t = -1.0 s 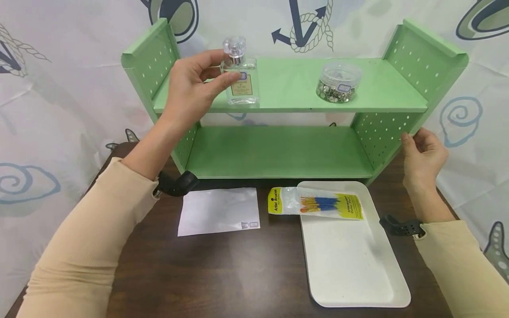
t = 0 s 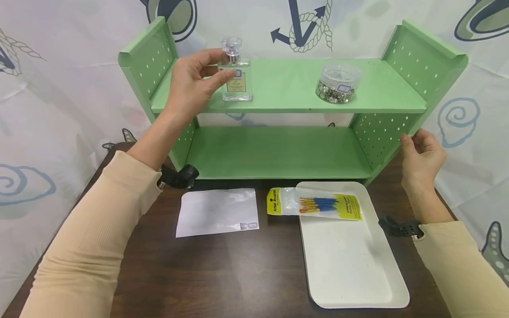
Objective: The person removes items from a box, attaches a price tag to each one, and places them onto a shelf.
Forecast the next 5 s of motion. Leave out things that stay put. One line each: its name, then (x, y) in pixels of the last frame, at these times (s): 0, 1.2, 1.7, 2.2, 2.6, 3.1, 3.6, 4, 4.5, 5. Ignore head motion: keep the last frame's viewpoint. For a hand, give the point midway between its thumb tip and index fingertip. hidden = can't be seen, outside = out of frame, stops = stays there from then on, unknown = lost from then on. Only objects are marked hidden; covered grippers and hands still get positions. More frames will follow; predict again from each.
left hand: (227, 66) (226, 64) (224, 65) (210, 63) (201, 103) (247, 175) (264, 200) (272, 206) stops
right hand: (396, 133) (396, 132) (397, 132) (406, 146) (395, 167) (375, 187) (364, 196) (362, 199) stops

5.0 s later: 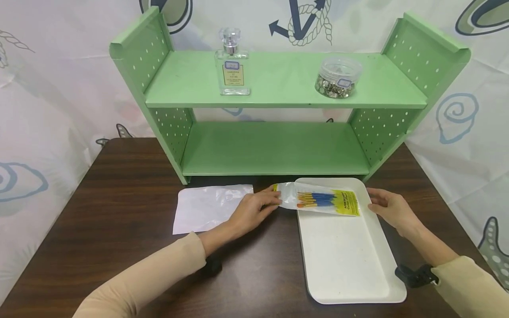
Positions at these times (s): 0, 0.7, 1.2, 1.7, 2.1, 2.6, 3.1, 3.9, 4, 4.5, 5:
pack of paintbrushes: (312, 200) (303, 210) (284, 221) (264, 231) (253, 237) (242, 244) (234, 245) (228, 247) stops
left hand: (272, 204) (265, 212) (238, 224) (215, 238) (203, 246) (197, 255) (188, 258) (182, 257) stops

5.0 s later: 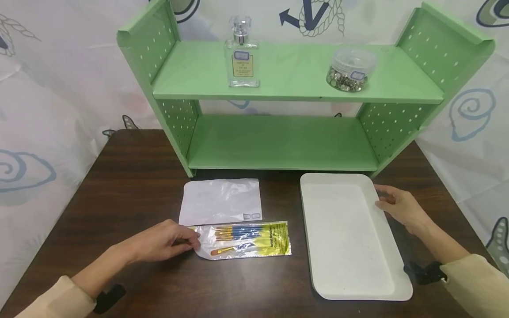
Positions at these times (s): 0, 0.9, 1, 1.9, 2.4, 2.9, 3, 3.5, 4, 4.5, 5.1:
left hand: (189, 250) (180, 193) (179, 188) (184, 188) (184, 188) (184, 189) (184, 189) (184, 188) (185, 187) (188, 184) (189, 183)
right hand: (368, 195) (368, 195) (368, 195) (372, 188) (340, 173) (265, 183) (261, 184) (252, 189) (254, 186) (258, 184) (260, 184)

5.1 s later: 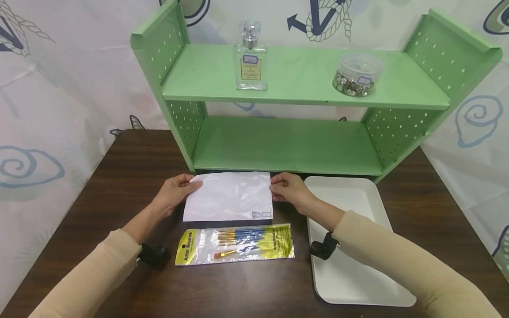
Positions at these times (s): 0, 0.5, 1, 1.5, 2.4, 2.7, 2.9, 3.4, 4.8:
small price tag sticker: (256, 215) (257, 213) (260, 209) (265, 207) (262, 214) (262, 215) (263, 215) (265, 213) (272, 212)
right hand: (264, 185) (271, 198) (263, 210) (256, 205) (255, 214) (256, 214) (256, 214) (261, 211) (265, 209)

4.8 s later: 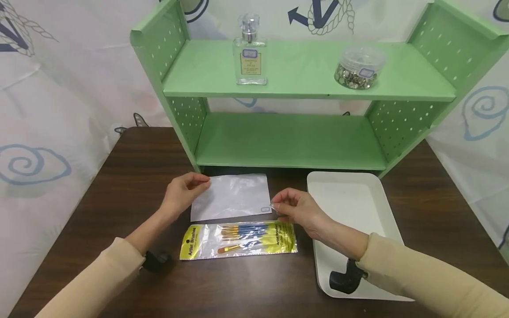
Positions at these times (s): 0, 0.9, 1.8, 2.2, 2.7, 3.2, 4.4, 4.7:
small price tag sticker: (274, 208) (273, 213) (268, 214) (268, 217) (265, 223) (264, 226) stops
left hand: (204, 183) (262, 212) (259, 217) (258, 218) (255, 226) (253, 230) stops
right hand: (267, 205) (267, 211) (265, 218) (265, 221) (263, 227) (261, 229) (262, 228) (267, 223)

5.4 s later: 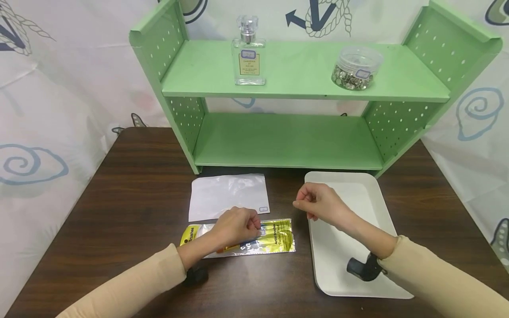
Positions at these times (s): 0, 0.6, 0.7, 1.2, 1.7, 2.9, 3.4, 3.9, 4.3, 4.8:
pack of paintbrushes: (237, 238) (237, 238) (237, 238) (237, 238) (237, 238) (238, 239) (238, 240) (237, 231) (237, 209) (240, 185)
small price tag sticker: (262, 230) (261, 230) (261, 230) (261, 230) (261, 230) (263, 231) (263, 232) (262, 222) (261, 200) (264, 179)
left hand: (252, 232) (254, 227) (254, 227) (253, 228) (254, 228) (254, 230) (254, 231) (253, 220) (252, 198) (256, 178)
right hand: (291, 204) (395, 133) (417, 126) (449, 121) (416, 123) (410, 123) stops

